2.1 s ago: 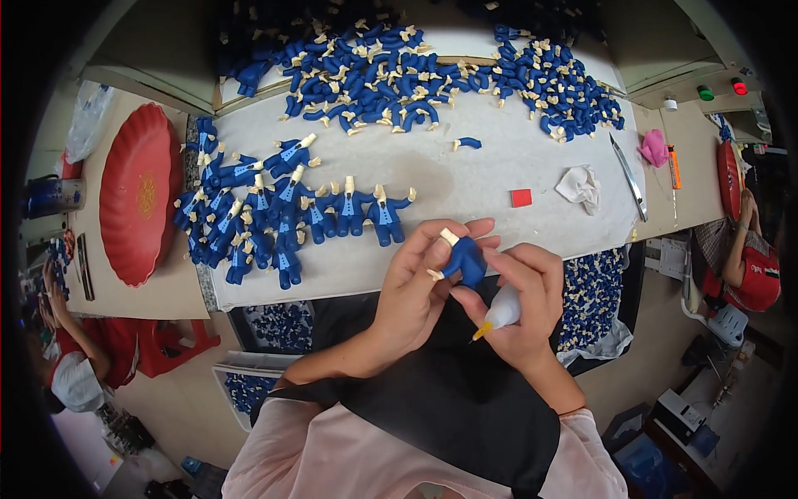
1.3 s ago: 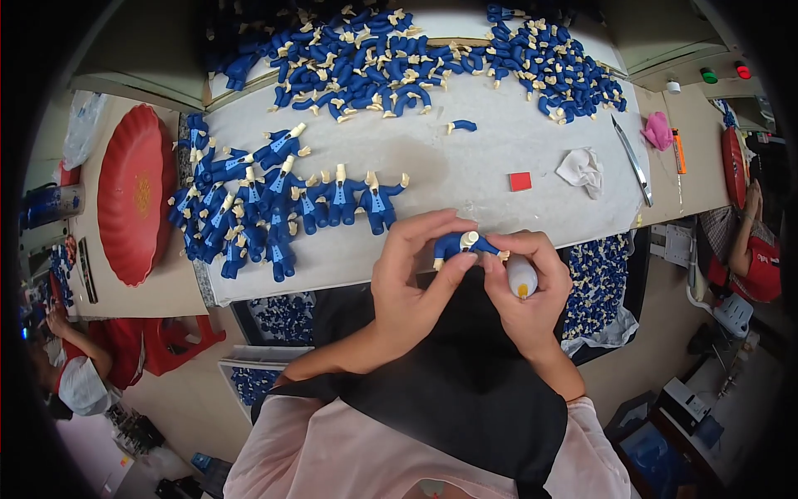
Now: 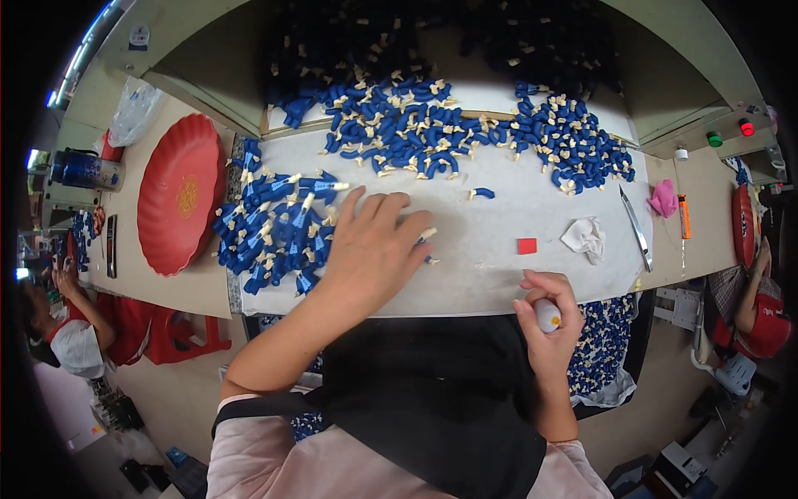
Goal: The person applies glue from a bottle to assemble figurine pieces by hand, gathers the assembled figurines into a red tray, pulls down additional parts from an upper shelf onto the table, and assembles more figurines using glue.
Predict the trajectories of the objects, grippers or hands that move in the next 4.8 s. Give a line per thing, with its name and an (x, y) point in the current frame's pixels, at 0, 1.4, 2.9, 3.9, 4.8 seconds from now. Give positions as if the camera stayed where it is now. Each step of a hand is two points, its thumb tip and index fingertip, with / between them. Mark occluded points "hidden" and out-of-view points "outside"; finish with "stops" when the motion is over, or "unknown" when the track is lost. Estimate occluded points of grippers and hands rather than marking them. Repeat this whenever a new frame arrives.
white glue bottle with yellow nozzle: (547, 316) (596, 330) (538, 361) (540, 359) (580, 246)
blue headless figurine: hidden (487, 289) (483, 295) (489, 301) (462, 288)
left hand: (424, 246)/(424, 219) (479, 280)/(500, 251) (474, 300)/(489, 269) (475, 296)/(498, 274) (446, 287)/(465, 259)
right hand: (516, 304)/(530, 277) (594, 344)/(607, 315) (498, 374)/(549, 353) (502, 374)/(554, 350) (562, 259)/(575, 232)

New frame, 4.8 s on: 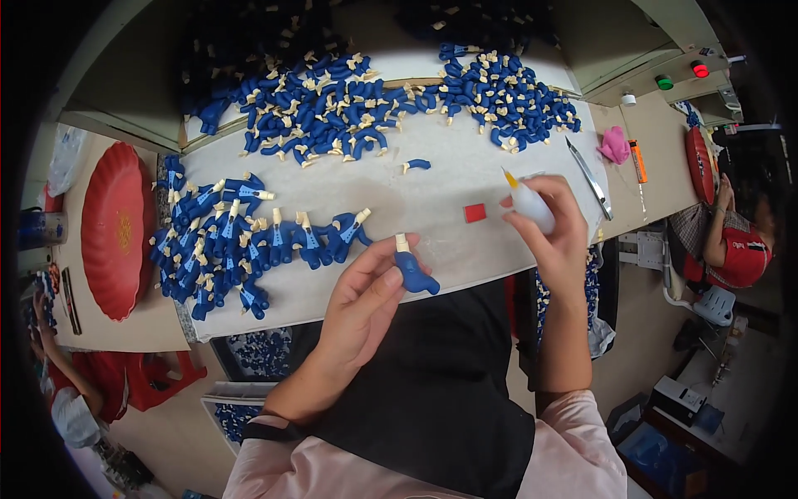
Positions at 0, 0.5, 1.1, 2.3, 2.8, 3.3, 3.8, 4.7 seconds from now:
white glue bottle with yellow nozzle: (531, 205) (530, 160) (521, 294) (506, 325) (483, 352) (473, 367) (484, 365) (480, 346)
blue headless figurine: (410, 271) (416, 272) (439, 282) (444, 289) (444, 292) (439, 297) stops
small blue figurine arm: hidden (507, 137) (463, 277) (458, 288) (447, 297) (443, 309) (434, 316) (431, 306)
left hand: (393, 273)/(408, 239) (397, 275)/(418, 241) (425, 281)/(441, 252) (432, 297)/(441, 264) (435, 294)/(445, 263) (433, 298)/(450, 270) (421, 290)/(453, 279) (430, 290)/(447, 263)
right hand: (513, 221)/(524, 190) (509, 151)/(518, 144) (466, 289)/(471, 274) (462, 295)/(463, 286) (467, 315)/(460, 297) (454, 331)/(461, 316) (457, 335)/(460, 319) (460, 323)/(459, 305)

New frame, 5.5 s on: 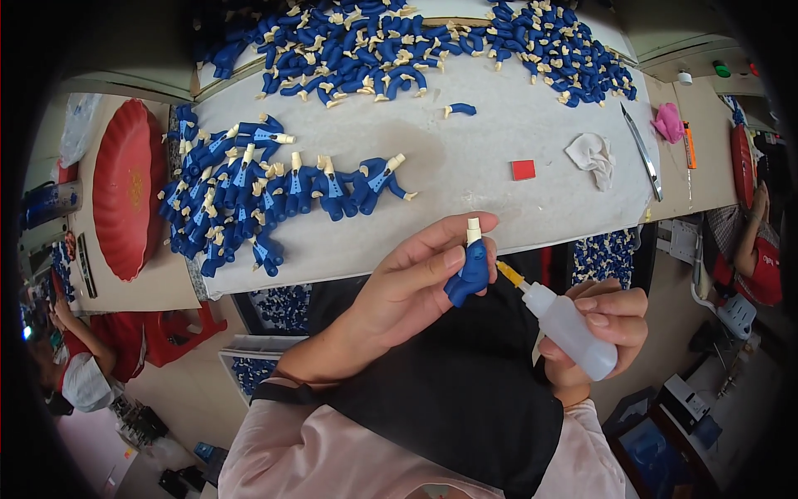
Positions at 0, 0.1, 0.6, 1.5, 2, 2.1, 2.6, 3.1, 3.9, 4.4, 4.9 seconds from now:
white glue bottle with yellow nozzle: (571, 332) (560, 335) (549, 333) (544, 327) (539, 327) (540, 326) (554, 321) (498, 119) (576, 260) (553, 285) (548, 292)
blue headless figurine: (471, 267) (472, 267) (472, 268) (470, 263) (466, 253) (466, 254) (465, 249) (443, 252) (481, 257) stops
small blue figurine arm: hidden hidden hidden hidden (446, 238) (447, 239) (444, 234) hidden hidden (467, 240) (463, 247)
small blue figurine arm: (463, 109) (463, 109) (463, 109) (463, 109) (463, 109) (463, 109) (463, 109) (461, 109) (526, 243) (510, 255) (505, 258)
left hand: (455, 254)/(490, 220) (456, 254)/(492, 221) (457, 255)/(493, 222) (461, 253)/(481, 215) (461, 252)/(478, 216) (461, 253)/(478, 217) (459, 250)/(475, 210) (426, 246)/(450, 203) (470, 246)/(488, 213) (477, 256)/(483, 220) (479, 265)/(486, 228)
right hand: (528, 357)/(591, 319) (512, 353)/(573, 326) (501, 351)/(560, 322) (502, 337)/(556, 320) (495, 342)/(548, 315) (496, 341)/(549, 314) (501, 342)/(561, 306) (493, 120)/(492, 102) (522, 254)/(531, 232) (512, 268)/(522, 252) (510, 271)/(518, 253)

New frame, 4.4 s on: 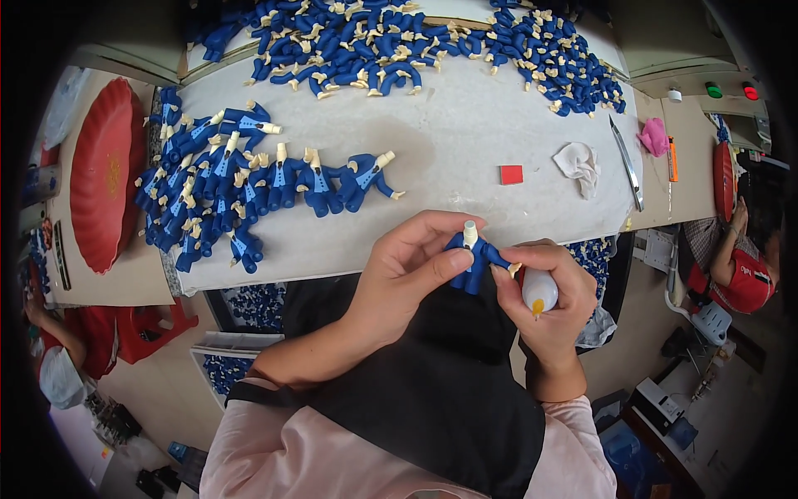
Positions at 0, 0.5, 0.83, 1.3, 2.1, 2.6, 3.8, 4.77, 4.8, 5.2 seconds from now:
white glue bottle with yellow nozzle: (539, 289) (533, 296) (524, 305) (517, 293) (514, 281) (493, 314) (513, 317) (557, 257) (557, 257) (545, 259)
blue headless figurine: (473, 258) (472, 257) (470, 259) (466, 252) (458, 241) (463, 246) (469, 251) (428, 192) (427, 190) (352, 155)
small blue figurine arm: (454, 242) (450, 249) (446, 258) (442, 254) (439, 239) (446, 260) hidden hidden hidden hidden
small blue figurine arm: (497, 258) (490, 261) (486, 266) (482, 261) (484, 251) (478, 262) (489, 265) hidden hidden hidden
bunch of blue headless figurines: (213, 183) (213, 183) (213, 183) (213, 183) (213, 183) (213, 183) (213, 183) (213, 183) (213, 183) (196, 195)
left hand: (464, 259)/(470, 223) (466, 268)/(473, 231) (464, 269)/(469, 240) (462, 261)/(464, 234) (456, 251)/(460, 225) (438, 235)/(468, 218) (456, 260)/(467, 250) (437, 216)/(440, 169) (435, 217)/(437, 168) (373, 177)/(359, 128)
right hand: (498, 271)/(509, 256) (495, 274)/(505, 257) (487, 277)/(500, 258) (485, 269)/(494, 258) (477, 257)/(489, 239) (470, 271)/(491, 247) (478, 271)/(498, 258) (521, 241)/(534, 209) (522, 241)/(535, 209) (509, 243)/(522, 215)

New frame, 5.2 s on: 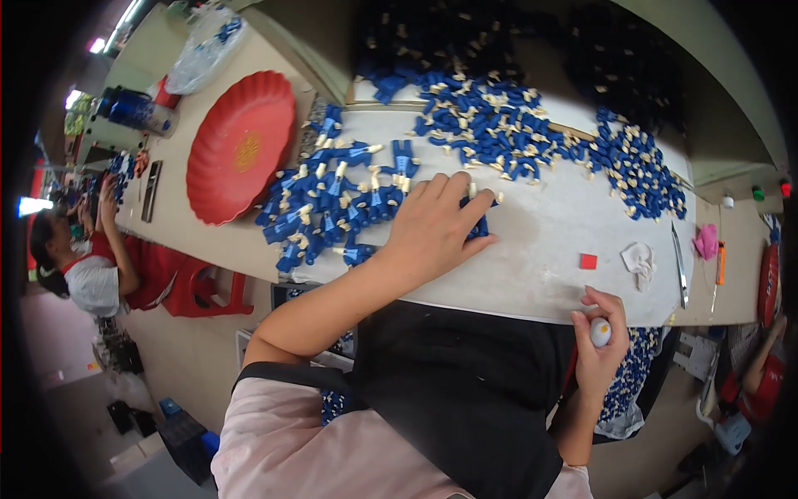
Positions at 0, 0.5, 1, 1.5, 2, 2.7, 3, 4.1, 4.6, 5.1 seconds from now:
white glue bottle with yellow nozzle: (600, 332) (589, 316) (576, 214) (562, 221) stops
blue headless figurine: (475, 218) (443, 206) (443, 206) (443, 206) (443, 206) (443, 206) (443, 206) (443, 206) hidden hidden
red scalloped round tray: (243, 148) (243, 148) (245, 141) (276, 364) (344, 312) (359, 315) (358, 316) (360, 322) (345, 327) (239, 267)
bunch of blue headless figurines: (334, 203) (317, 208) (317, 208) (304, 215) (340, 237) (345, 247) (334, 295) (353, 307) (323, 317) (235, 258)
left hand: (487, 240)/(488, 199) (450, 235)/(454, 179) (197, 195)/(194, 182) (218, 376)/(213, 350) (269, 321)/(268, 296) (279, 320)/(279, 296) (280, 320)/(280, 294) (283, 328)/(284, 301) (270, 350)/(267, 325) (186, 315)/(185, 289)
right hand: (575, 316)/(590, 295) (564, 302)/(574, 277) (562, 221)/(574, 192) (269, 193)/(279, 164) (272, 276)/(271, 243) (285, 205)/(292, 181) (294, 304)/(281, 288) (362, 298)/(351, 267) (339, 367)/(318, 361) (392, 446)/(373, 452)

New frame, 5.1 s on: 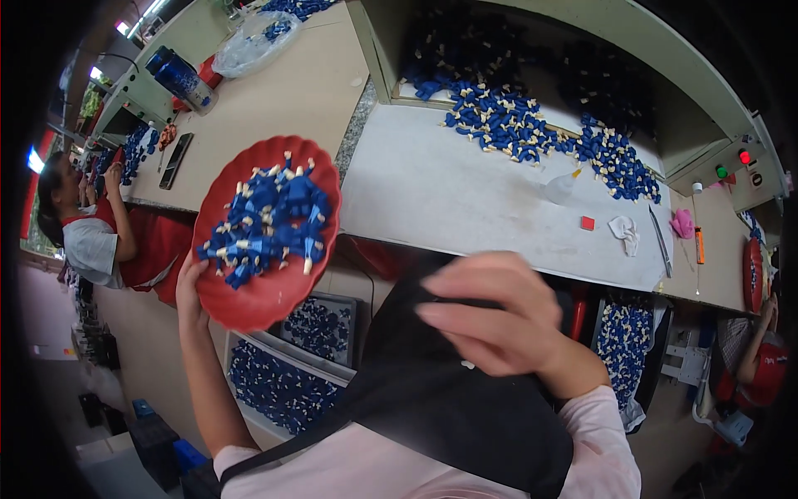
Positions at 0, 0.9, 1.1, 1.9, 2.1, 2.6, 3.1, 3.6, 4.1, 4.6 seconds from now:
red scalloped round tray: (268, 232) (309, 123) stops
bunch of blue headless figurines: (267, 222) (314, 116) stops
black plastic bin of parts: hidden hidden hidden hidden hidden (644, 13) outside outside (660, 12) (660, 12)
left hand: (207, 263)/(210, 239) (492, 128)/(510, 112) (522, 109)/(535, 97) (514, 25)/(509, 13) (518, 13)/(514, 4) (543, 27)/(535, 14) (518, 48)/(504, 28) (543, 42)/(543, 33) (524, 42)/(513, 22) (499, 28)/(489, 13)

